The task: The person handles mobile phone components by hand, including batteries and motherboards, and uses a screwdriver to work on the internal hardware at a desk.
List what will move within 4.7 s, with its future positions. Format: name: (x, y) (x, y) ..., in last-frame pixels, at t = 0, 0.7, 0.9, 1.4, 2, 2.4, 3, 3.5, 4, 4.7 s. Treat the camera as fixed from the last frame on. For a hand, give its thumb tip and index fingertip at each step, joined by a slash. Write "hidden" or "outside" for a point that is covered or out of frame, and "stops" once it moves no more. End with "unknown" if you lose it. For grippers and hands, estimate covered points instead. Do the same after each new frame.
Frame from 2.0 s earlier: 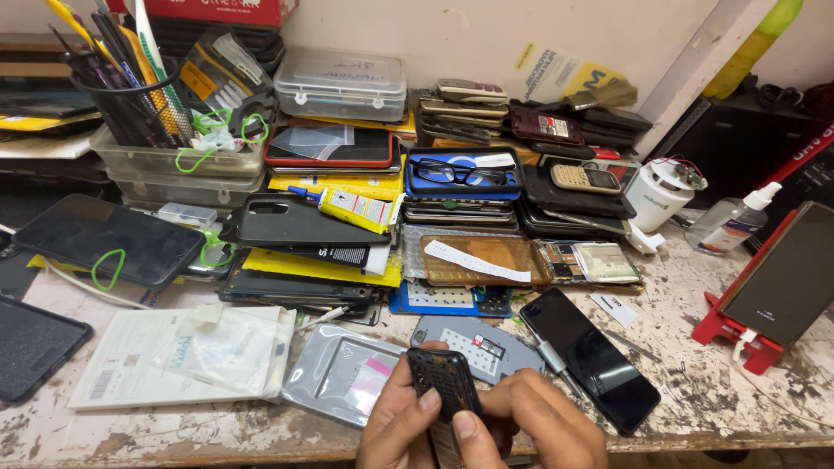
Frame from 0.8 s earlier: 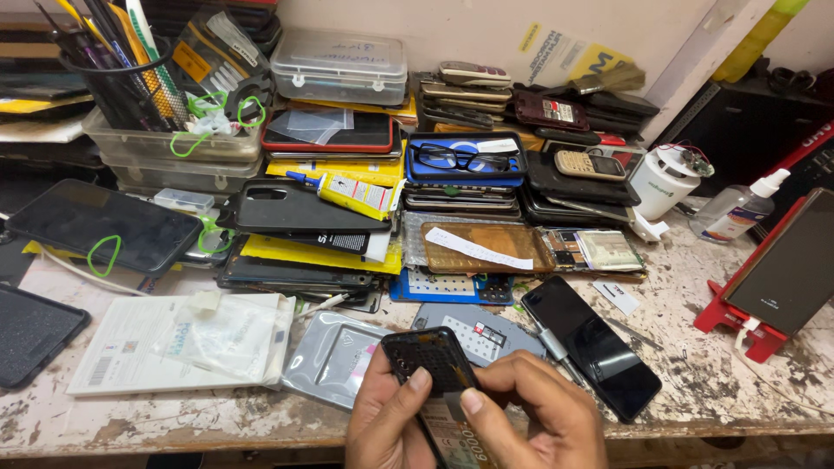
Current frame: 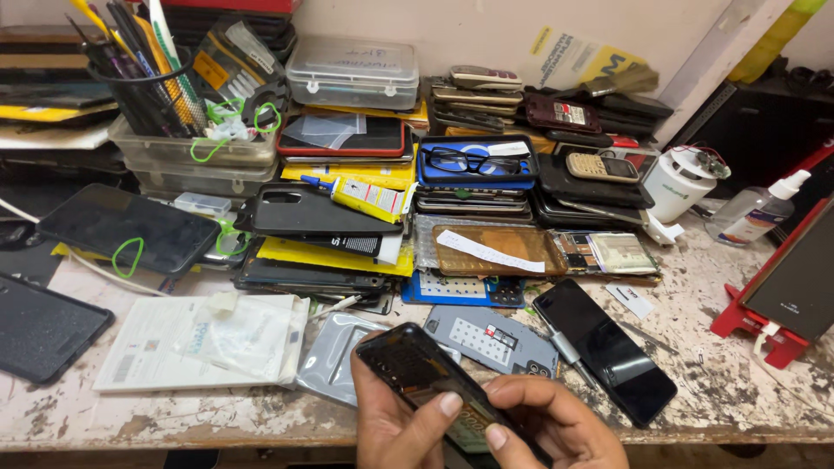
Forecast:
black smartphone with back cover removed: (446, 401) (448, 409) (438, 411) (412, 384) (401, 375) (402, 373) (422, 376) (426, 375) (433, 382) (444, 374)
left hand: (451, 402)/(397, 334) (461, 414)/(390, 359) (457, 414)/(382, 359) (419, 391)/(333, 338) (409, 374)/(336, 336) (396, 370)/(327, 327) (428, 372)/(362, 325) (445, 370)/(384, 325) (452, 370)/(395, 324) (461, 359)/(408, 306)
right hand: (495, 426)/(499, 397) (483, 436)/(495, 412) (484, 438)/(500, 420) (481, 424)/(505, 405) (473, 419)/(509, 400) (475, 424)/(506, 411) (487, 386)/(481, 354) (476, 366)/(472, 327) (483, 363)/(492, 337) (485, 348)/(494, 321)

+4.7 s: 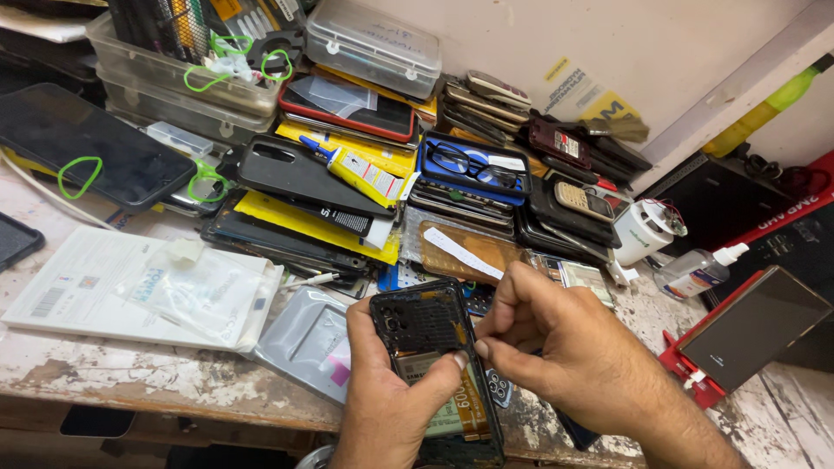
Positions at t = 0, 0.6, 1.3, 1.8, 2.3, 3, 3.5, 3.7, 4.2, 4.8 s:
black smartphone with back cover removed: (437, 370) (437, 376) (438, 374) (439, 370) (434, 370) (428, 380) (412, 361) (402, 341) (451, 314) (486, 307)
left hand: (457, 358)/(406, 294) (459, 363)/(410, 303) (457, 357)/(411, 293) (462, 352)/(412, 293) (425, 317)/(408, 292) (411, 320)/(398, 302) (390, 302)/(383, 274) (376, 287)/(372, 263) (419, 298)/(427, 281) (470, 354)/(479, 331)
right hand: (484, 351)/(497, 326) (488, 356)/(506, 337) (500, 345)/(497, 334) (478, 389)/(473, 370) (474, 384)/(473, 378) (453, 325)/(445, 322) (464, 387)/(457, 388) (470, 401)/(463, 390) (514, 378)/(485, 373) (525, 376)/(491, 355)

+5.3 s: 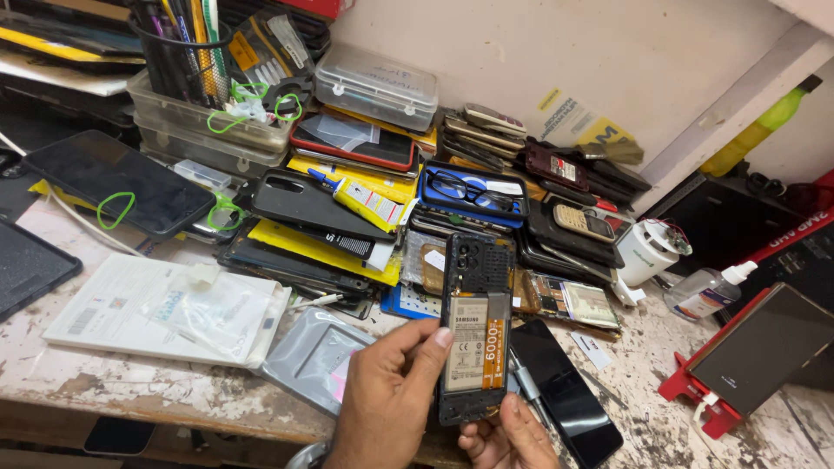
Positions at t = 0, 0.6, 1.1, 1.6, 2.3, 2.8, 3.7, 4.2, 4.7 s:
black smartphone with back cover removed: (476, 331) (504, 362) (504, 381) (517, 381) (496, 366) (512, 376) (516, 385) (507, 374) (443, 383)
left hand: (450, 339)/(464, 336) (468, 337)/(490, 243) (470, 356)/(472, 328) (469, 346)/(477, 330) (446, 326)/(449, 307) (467, 363)/(458, 315) (496, 390)/(518, 361) (495, 374)/(468, 297) (432, 343)/(408, 278)
right hand: (516, 397)/(479, 383) (529, 406)/(519, 437) (577, 403)/(549, 383) (518, 392)/(533, 371) (547, 396)/(557, 378) (589, 413)/(595, 395) (557, 413)/(571, 389) (570, 415)/(586, 400) (500, 452)/(521, 414)

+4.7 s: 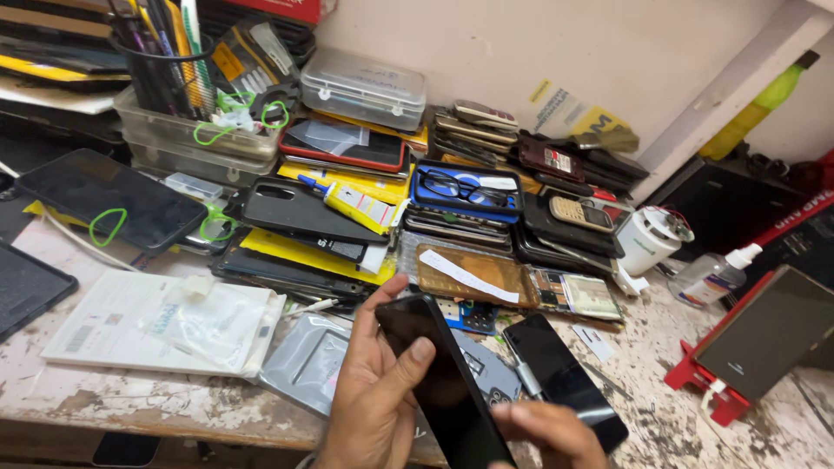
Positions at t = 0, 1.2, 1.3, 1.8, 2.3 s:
black smartphone with back cover removed: (443, 384) (452, 404) stops
left hand: (428, 345)/(403, 281) (457, 381)/(430, 305) (459, 382)/(431, 305) (466, 389)/(439, 311) (448, 363)/(423, 295)
right hand: (504, 452)/(523, 413) (489, 409)/(504, 382) (490, 411)/(503, 379) (498, 414)/(513, 383) (496, 417)/(518, 376)

